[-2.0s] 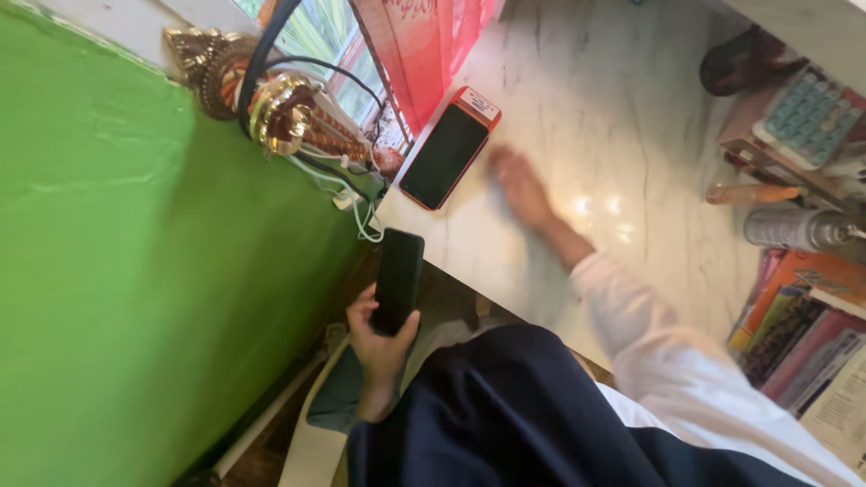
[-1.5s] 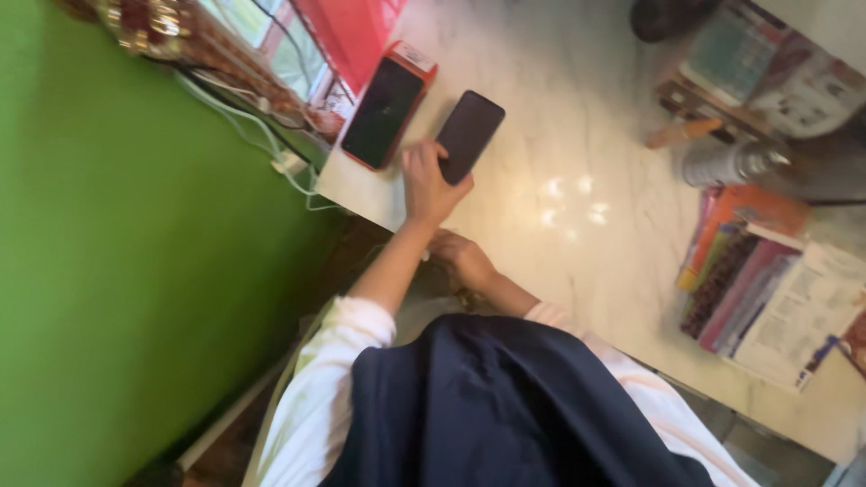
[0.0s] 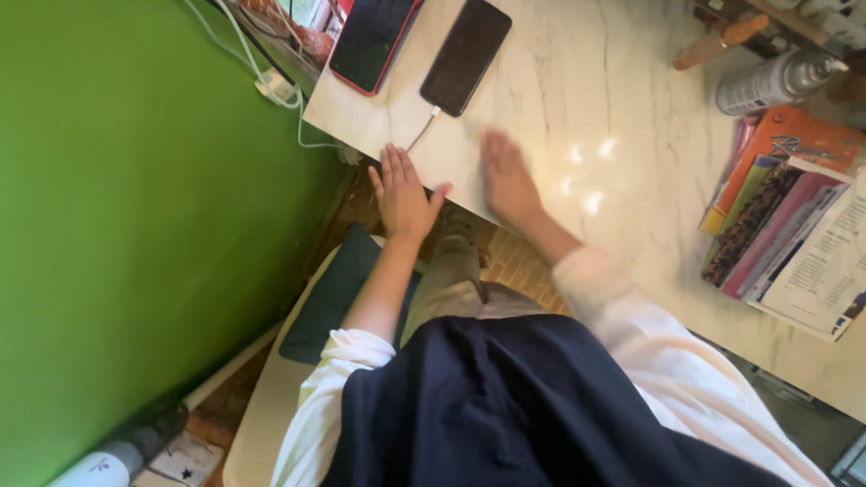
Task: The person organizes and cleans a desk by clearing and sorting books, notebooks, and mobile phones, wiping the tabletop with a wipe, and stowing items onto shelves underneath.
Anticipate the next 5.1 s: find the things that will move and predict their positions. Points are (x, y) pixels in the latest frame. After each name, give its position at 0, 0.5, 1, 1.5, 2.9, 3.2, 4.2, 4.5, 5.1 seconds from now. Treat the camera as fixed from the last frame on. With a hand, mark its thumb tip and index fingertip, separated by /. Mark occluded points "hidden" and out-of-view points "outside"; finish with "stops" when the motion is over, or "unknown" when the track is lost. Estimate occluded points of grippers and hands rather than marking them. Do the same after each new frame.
white charging cable: (421, 131) (419, 131) (392, 108) (377, 96) (414, 83) stops
white wet wipe: (480, 133) (484, 118) (405, 146) (311, 95) (673, 123) (411, 193) (670, 200) (697, 180) (630, 180)
left hand: (446, 186)/(397, 152) (404, 163)/(399, 154) (376, 119)/(375, 120) (364, 102)/(368, 102) (372, 158)/(358, 140) (391, 177)/(376, 160) (450, 180)/(438, 161) (454, 184)/(442, 162) (428, 184)/(414, 164)
right hand: (495, 166)/(494, 135) (497, 163)/(491, 131) (411, 182)/(419, 134) (344, 138)/(329, 101) (662, 157)/(677, 124) (465, 199)/(451, 169) (700, 214)/(708, 209) (688, 191)/(700, 184) (601, 204)/(635, 173)

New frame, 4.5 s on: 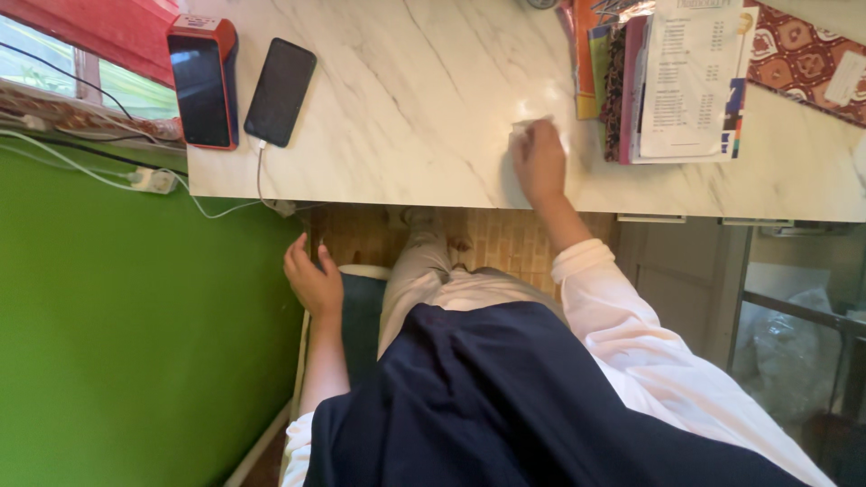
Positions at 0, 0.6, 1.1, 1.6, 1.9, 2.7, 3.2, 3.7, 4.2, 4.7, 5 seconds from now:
white wet wipe: (528, 131) (479, 161) (578, 193) (309, 183) (519, 177) (498, 132) (389, 215) (536, 78) (620, 178) (703, 170) (758, 164)
left hand: (322, 249)/(303, 237) (306, 259)/(287, 249) (311, 243)/(295, 231) (312, 228)/(294, 211) (315, 209)/(282, 188) (326, 192)/(289, 164) (322, 199)/(285, 171) (351, 173)/(328, 131) (490, 184)/(497, 137) (628, 217)/(627, 173) (629, 213)/(623, 175)
right hand: (527, 144)/(532, 133) (467, 192)/(477, 152) (532, 219)/(563, 182) (315, 232)/(304, 181) (469, 216)/(497, 172) (453, 177)/(485, 134) (379, 255)/(382, 210) (504, 97)/(534, 70) (601, 187)/(626, 171) (599, 205)/(605, 176) (783, 156)/(788, 148)

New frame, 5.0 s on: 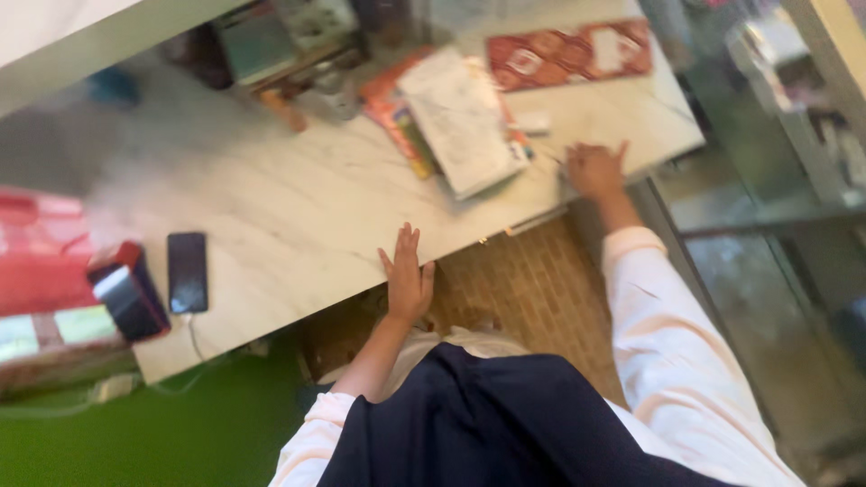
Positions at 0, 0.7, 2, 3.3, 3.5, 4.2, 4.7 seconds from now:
white wet wipe: (568, 165) hidden (603, 204) stops
stack of books with a price list: (460, 122) (425, 144) (241, 210) (127, 307) (128, 312) (184, 305) (147, 282)
left hand: (430, 259)/(414, 229) (405, 219)/(387, 196) (331, 267)/(260, 213) (262, 327)/(167, 284) (257, 331)/(161, 282) (262, 335)/(165, 285) (238, 306)/(133, 273)
right hand: (572, 152)/(579, 144) (504, 135)/(512, 104) (370, 244)/(358, 165) (303, 287)/(296, 265) (302, 298)/(288, 268) (337, 289)/(322, 270) (299, 258)/(283, 232)

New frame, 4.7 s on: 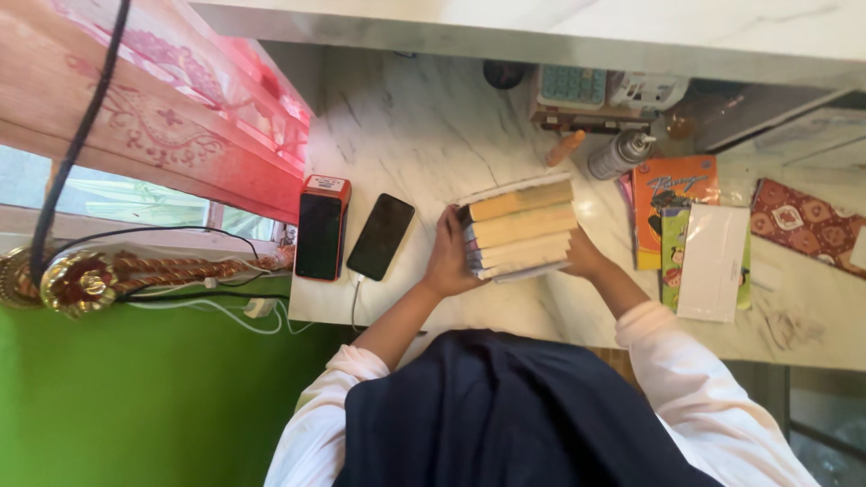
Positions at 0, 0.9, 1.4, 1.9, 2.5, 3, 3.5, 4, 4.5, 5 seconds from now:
stack of books with a price list: (520, 229) (359, 42) (360, 44) (351, 28) (342, 35) (368, 31) (367, 16) stops
silver spray can: (618, 156) (618, 156) (618, 156) (618, 156) (618, 156) (618, 156) (618, 156) (642, 114) (527, 154) (491, 91)
left hand: (495, 273)/(448, 206) (389, 61)/(314, 52) (411, 67)/(331, 67) (394, 6)/(324, 47) (401, 21)/(350, 18) (417, 27)/(365, 36) (479, 148)/(454, 126) (476, 187)/(471, 173) (477, 179)/(477, 171) (473, 205)/(475, 148)
right hand: (538, 252)/(535, 223) (420, 27)/(423, 4) (416, 22)/(414, 28) (441, 2)/outside outside (464, 1)/outside (493, 70)/(517, 54) (630, 105)/(697, 72) (527, 151)/(535, 115) (484, 80)/(498, 66)

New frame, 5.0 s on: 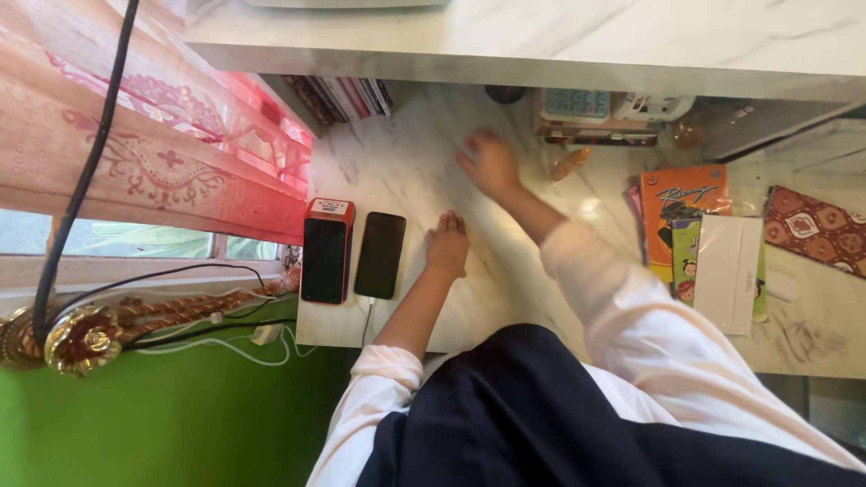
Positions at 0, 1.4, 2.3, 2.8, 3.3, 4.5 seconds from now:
small orange bottle: (570, 164) (462, 120) hidden hidden hidden hidden
orange and green notebooks: (686, 227) (686, 227) (729, 210) (700, 251) (636, 262) (359, 110)
left hand: (459, 273)/(458, 217) (465, 242)/(460, 211) (675, 227)/(656, 233) (642, 263)/(639, 260) (581, 285)/(574, 273) (364, 90)/(347, 80)
right hand: (463, 156)/(475, 141) (456, 126)/(458, 114) (711, 276)/(732, 263) (679, 285)/(678, 277) (625, 272)/(624, 252) (492, 257)/(495, 226)

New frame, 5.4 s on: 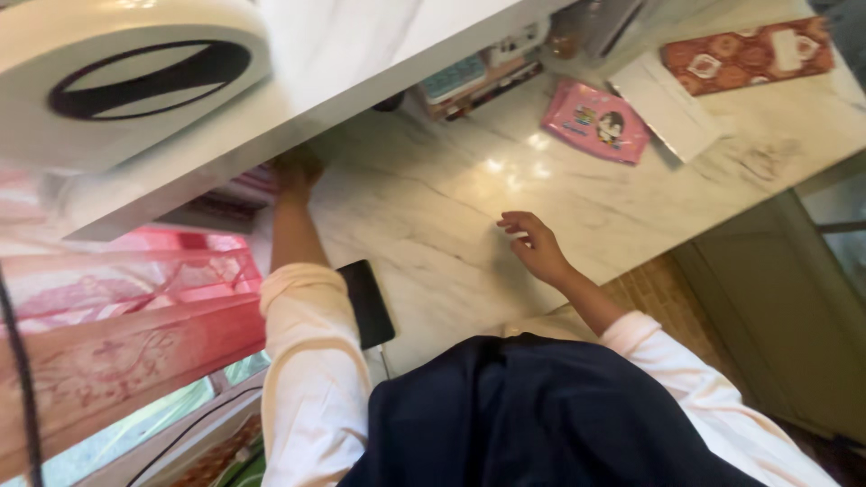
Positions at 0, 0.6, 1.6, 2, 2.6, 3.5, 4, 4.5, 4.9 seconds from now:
orange and green notebooks: (309, 160) (287, 112) stops
pink wipes packet: (595, 122) (592, 110) (369, 142) stops
plastic pack of white envelopes: (663, 106) (663, 106) (702, 67) (689, 70) (564, 160) (538, 204) (533, 218) (533, 218) hidden
long batik-patterned book: (747, 57) (747, 57) (747, 57) (747, 57) (747, 57) (739, 69) (669, 98) (747, 71) (842, 70)
left hand: (307, 147)/(302, 162) (361, 166)/(365, 163) (496, 142)/(465, 117) (567, 181)/(552, 160) (608, 159)/(592, 154) (587, 176)/(566, 148) (659, 145)/(640, 89) (766, 64)/(740, 76) outside
right hand: (518, 243)/(505, 218) (599, 166)/(603, 140) (673, 123)/(701, 86) (660, 105)/(660, 83) (696, 137)/(690, 127) (687, 90)/(724, 57) (666, 135)/(664, 118) (823, 69)/(786, 92) outside

